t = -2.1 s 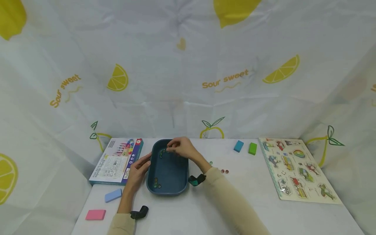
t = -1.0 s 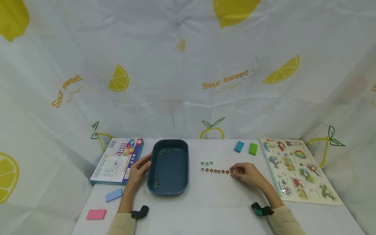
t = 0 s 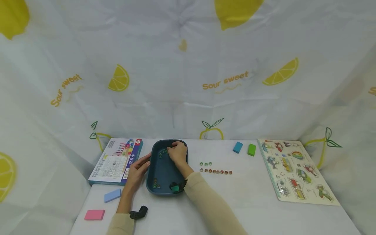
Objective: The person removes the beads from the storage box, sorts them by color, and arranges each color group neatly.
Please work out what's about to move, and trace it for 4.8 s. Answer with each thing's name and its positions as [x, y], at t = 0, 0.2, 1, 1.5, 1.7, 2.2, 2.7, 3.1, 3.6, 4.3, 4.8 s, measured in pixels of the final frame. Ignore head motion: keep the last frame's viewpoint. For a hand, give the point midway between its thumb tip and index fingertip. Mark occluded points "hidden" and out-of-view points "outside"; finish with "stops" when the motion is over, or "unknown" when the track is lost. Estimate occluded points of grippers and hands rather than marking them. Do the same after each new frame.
red glass bead: hidden hidden hidden [167, 149] [169, 149] [218, 158] [235, 172] stops
right hand: [174, 147] [175, 147] [174, 150] [171, 148] [174, 147] [222, 160] [240, 174] [239, 170] [198, 146] [164, 157] [163, 157]

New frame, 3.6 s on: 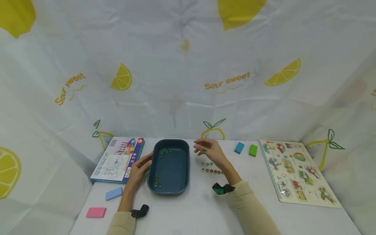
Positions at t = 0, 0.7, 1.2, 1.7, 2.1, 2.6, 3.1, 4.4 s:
green glass bead: hidden hidden [162, 157] [193, 153] [217, 162] stops
right hand: [199, 146] [165, 157] [165, 156] [196, 155] [221, 163] [219, 161] [181, 144] [186, 148]

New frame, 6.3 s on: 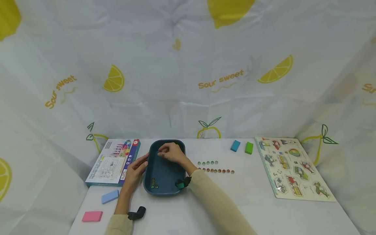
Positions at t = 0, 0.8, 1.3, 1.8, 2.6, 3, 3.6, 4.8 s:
green glass bead: hidden [160, 149] [210, 153] [221, 163] stops
green glass bead: hidden hidden hidden hidden hidden hidden [163, 156] [225, 162]
right hand: [163, 153] [164, 149] [213, 155] [226, 163] [183, 145] [165, 150] [166, 155] [229, 164]

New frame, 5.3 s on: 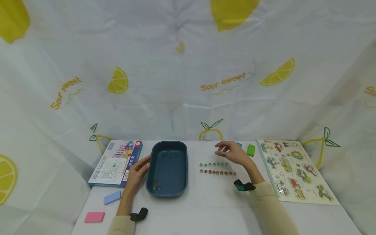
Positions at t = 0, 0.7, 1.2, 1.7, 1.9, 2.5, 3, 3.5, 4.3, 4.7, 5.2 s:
green glass bead: hidden hidden [164, 156] [184, 147] [208, 151] [230, 164] stops
green glass bead: hidden hidden hidden [167, 152] [167, 152] [167, 152] [167, 152] [167, 153] [167, 153] [169, 147] [223, 154]
right hand: [220, 151] [168, 152] [167, 155] [188, 150] [212, 152] [235, 166] [213, 147] [168, 149] [170, 151] [173, 146] [226, 155]

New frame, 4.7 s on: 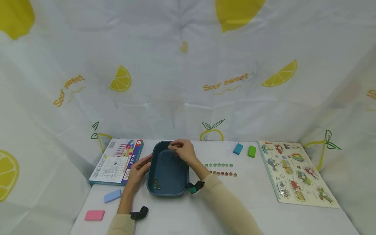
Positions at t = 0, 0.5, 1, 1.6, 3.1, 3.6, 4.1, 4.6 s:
green glass bead: [170, 146] [224, 154] [236, 165] stops
red glass bead: [156, 181] [156, 181] [156, 181] [156, 181] [156, 181] [178, 163] [238, 172] [239, 175]
right hand: [175, 146] [227, 156] [241, 167] [234, 158] [161, 183] [183, 165] [242, 173] [243, 174]

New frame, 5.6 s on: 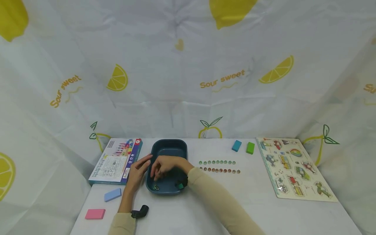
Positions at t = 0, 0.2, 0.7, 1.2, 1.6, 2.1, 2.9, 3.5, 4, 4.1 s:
red glass bead: [155, 185] [156, 184] [156, 179] [214, 159] [243, 171] stops
right hand: [158, 179] [159, 184] [161, 180] [218, 161] [248, 172] [244, 164] [159, 177] [161, 188] stops

